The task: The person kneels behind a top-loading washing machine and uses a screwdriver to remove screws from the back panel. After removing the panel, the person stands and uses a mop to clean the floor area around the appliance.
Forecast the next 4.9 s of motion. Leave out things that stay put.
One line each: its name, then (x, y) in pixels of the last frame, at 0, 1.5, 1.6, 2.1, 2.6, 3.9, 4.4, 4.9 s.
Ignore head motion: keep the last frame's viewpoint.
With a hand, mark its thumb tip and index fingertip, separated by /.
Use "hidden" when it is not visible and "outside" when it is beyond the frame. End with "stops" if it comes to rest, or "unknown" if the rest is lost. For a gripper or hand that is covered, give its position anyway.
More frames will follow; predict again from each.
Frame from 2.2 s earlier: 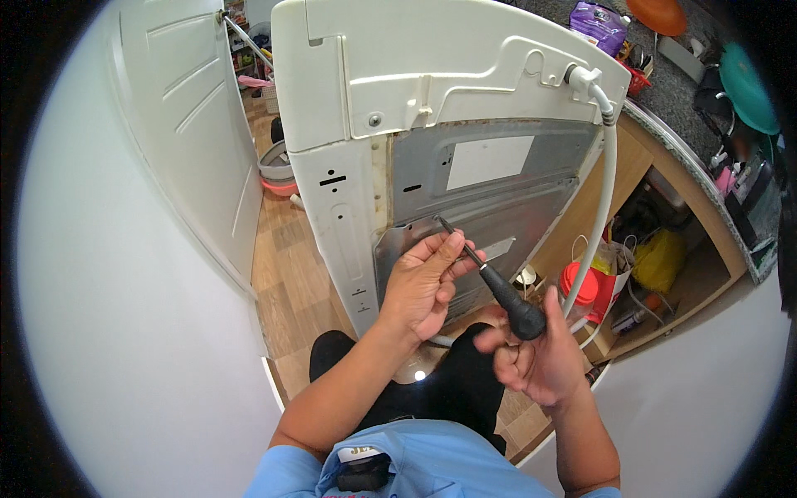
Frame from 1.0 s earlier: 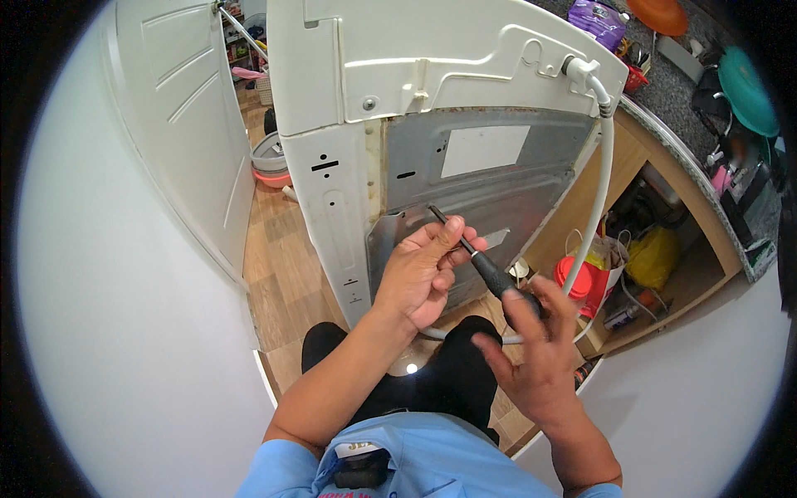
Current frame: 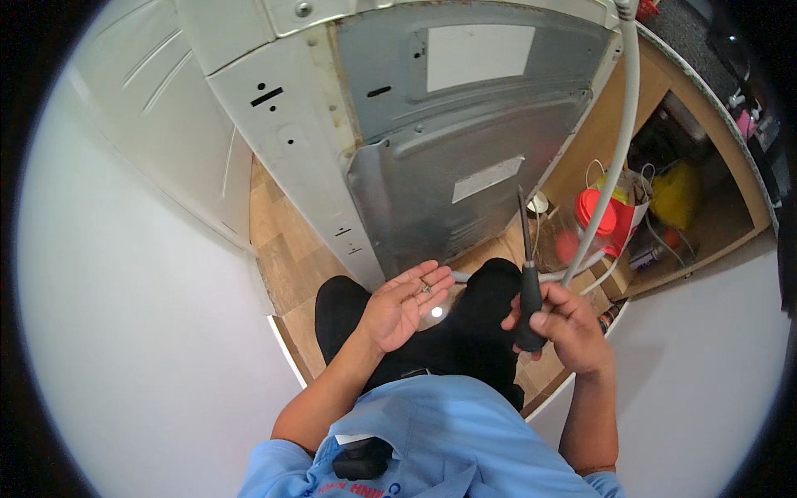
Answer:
black-handled screwdriver: (529, 276) (438, 333) (431, 330) (418, 329) (414, 326) (625, 228) (540, 243) (534, 242)
left hand: (416, 276)/(433, 265) (390, 293)/(401, 295) (386, 291)/(397, 290) (387, 292)/(398, 291) (382, 286)/(392, 283) (529, 187)/(525, 190) (490, 193)/(484, 205) (497, 193)/(496, 204)
right hand: (536, 310)/(516, 306) (451, 354)/(457, 344) (443, 349)/(447, 340) (429, 344)/(436, 340) (422, 346)/(426, 337) (630, 246)/(628, 241) (542, 256)/(548, 255) (536, 257)/(543, 256)

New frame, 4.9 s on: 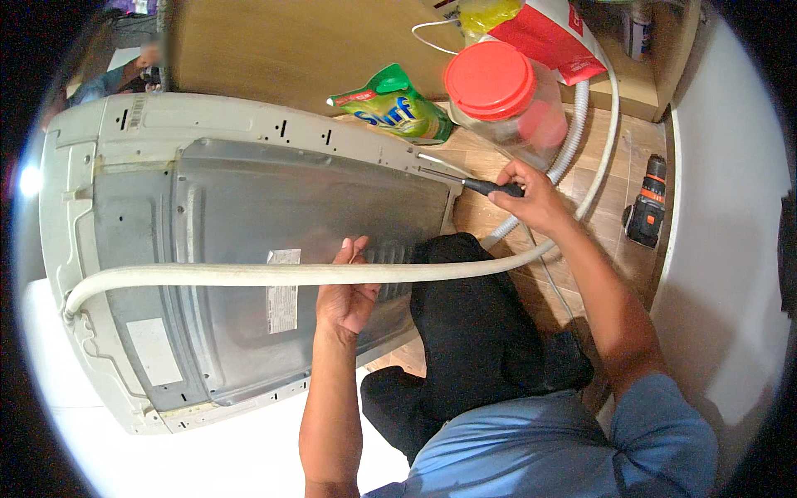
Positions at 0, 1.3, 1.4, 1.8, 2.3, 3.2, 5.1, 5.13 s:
black-handled screwdriver: (474, 184) (489, 191) (493, 188) (503, 158) (461, 155) (312, 374) (442, 374) (443, 375)
left hand: (344, 239)/(363, 239) (388, 303)/(396, 297) (392, 319)/(398, 317) (382, 339)/(379, 343) (390, 343)/(367, 352) (383, 352)/(375, 339) (401, 374)/(413, 366) (400, 375)/(410, 367)
right hand: (493, 198)/(503, 185) (509, 208)/(512, 193) (511, 204)/(513, 189) (522, 180)/(524, 161) (495, 211)/(495, 150) (329, 388)/(319, 360) (446, 380)/(450, 368) (446, 382)/(449, 370)

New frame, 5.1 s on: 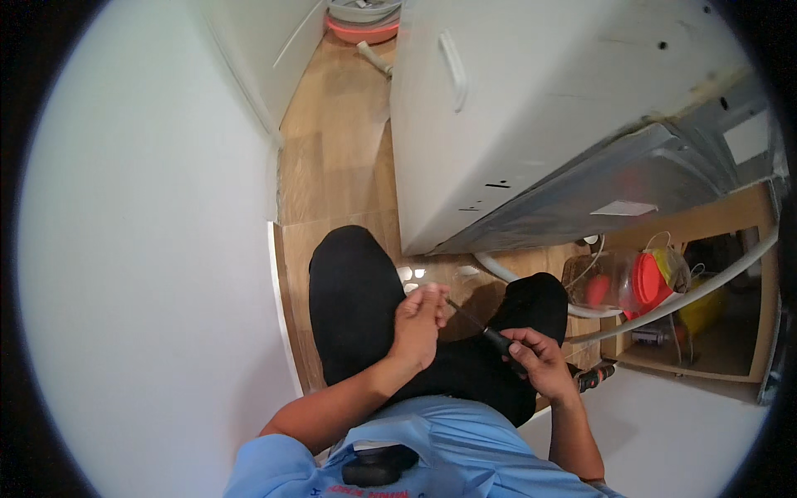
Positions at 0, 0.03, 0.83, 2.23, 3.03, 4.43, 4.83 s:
black-handled screwdriver: (491, 335) (493, 337) (510, 255) (518, 325) (517, 341) (526, 347) (535, 348)
small metal screws: hidden hidden hidden (445, 281) hidden (481, 291) (476, 301)
left hand: (429, 284)/(445, 291) (424, 282)/(440, 288) (415, 264)/(424, 275) (443, 256)/(462, 264) (453, 288)/(461, 284) (483, 273)/(504, 271) (479, 277)/(495, 278)
right hand: (510, 347)/(502, 337) (509, 348)/(501, 338) (509, 267)/(536, 255) (514, 349)/(523, 326) (516, 365)/(519, 341) (526, 369)/(532, 347) (534, 371)/(542, 347)

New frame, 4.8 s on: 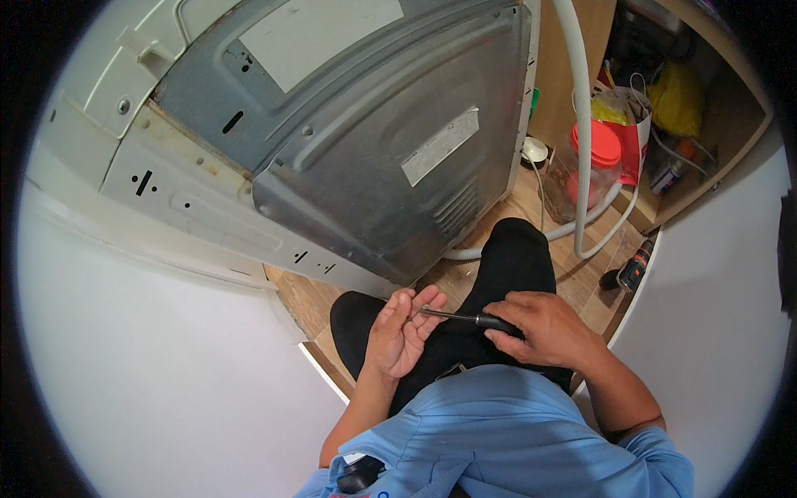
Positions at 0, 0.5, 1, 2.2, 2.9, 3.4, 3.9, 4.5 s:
black-handled screwdriver: (482, 320) (485, 311) (484, 314) (481, 315) (505, 285) (523, 232) (512, 226) (511, 222)
left hand: (401, 299)/(414, 290) (408, 298)/(423, 290) (398, 297)/(422, 290) (409, 302)/(421, 295) (447, 281)/(447, 286) (451, 279)/(451, 276) (397, 313)/(404, 320) (391, 321)/(398, 328)
right hand: (494, 339)/(492, 313) (499, 329)/(498, 304) (498, 332)/(496, 306) (491, 332)/(491, 305) (537, 263)/(531, 260) (542, 239)/(539, 238) (519, 235)/(518, 240) (525, 230)/(524, 227)

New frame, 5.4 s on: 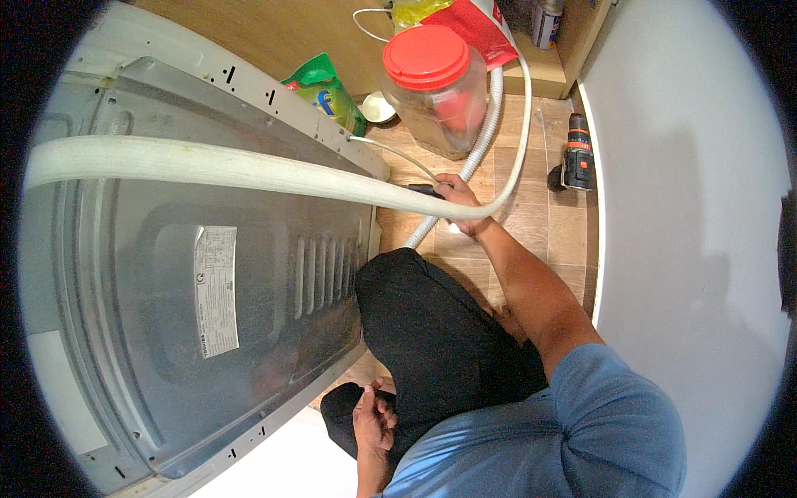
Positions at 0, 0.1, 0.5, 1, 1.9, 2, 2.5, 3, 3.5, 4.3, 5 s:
black-handled screwdriver: (416, 188) (406, 192) (409, 187) (410, 190) (413, 195) (408, 200) (412, 197) (409, 195) (409, 198) (415, 195) (434, 222)
left hand: (366, 386)/(380, 382) (367, 391)/(381, 387) (367, 387)/(383, 384) (364, 371)/(383, 367) (414, 183)/(426, 198) (417, 189)/(427, 203) (421, 182)/(428, 203) (411, 180)/(419, 199) (411, 185)/(416, 204) (410, 186)/(414, 199) (429, 209)/(444, 217)
right hand: (430, 194)/(433, 185) (424, 190)/(428, 189) (428, 187)/(430, 172) (431, 175)/(436, 181) (432, 185)/(433, 187) (434, 180)/(435, 199) (433, 188)/(442, 203) (434, 180)/(435, 210) (435, 178)/(437, 212) (435, 181)/(439, 202) (493, 225)/(499, 236)

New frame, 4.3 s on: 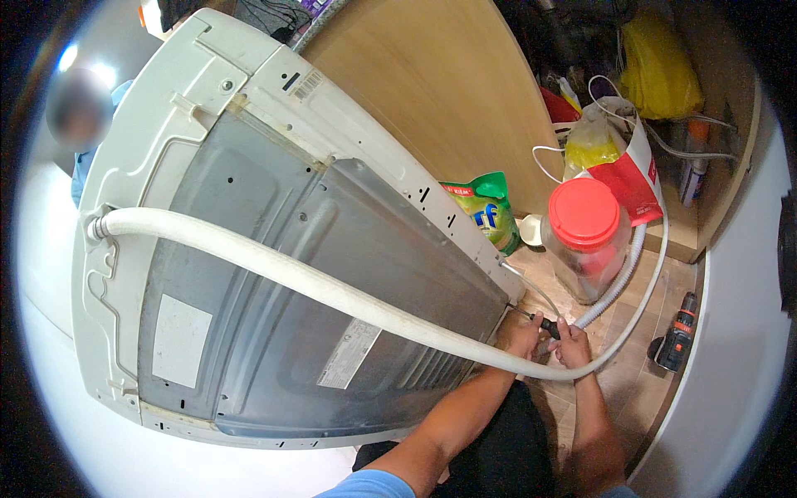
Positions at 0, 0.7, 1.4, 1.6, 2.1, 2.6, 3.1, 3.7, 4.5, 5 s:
black-handled screwdriver: (539, 321) (543, 353) outside (148, 493) (83, 326) (124, 333) (135, 320) (169, 259) (194, 284) (171, 261)
black and orange cordless drill: (674, 339) (674, 339) (684, 335) (683, 302) (742, 151) hidden (111, 162) (178, 176) (166, 178) (166, 178)
left hand: (539, 311)/(537, 323) (544, 340)/(553, 353) outside (133, 484)/outside (74, 305)/(83, 326) (117, 319)/(132, 340) (129, 308)/(140, 328) (163, 245)/(175, 272) (192, 285)/(194, 273) (171, 259)/(169, 258)
right hand: (560, 317)/(556, 335) (590, 372)/(590, 383) (672, 322)/(680, 314) (675, 294)/(680, 299) (702, 209)/(712, 179) unknown

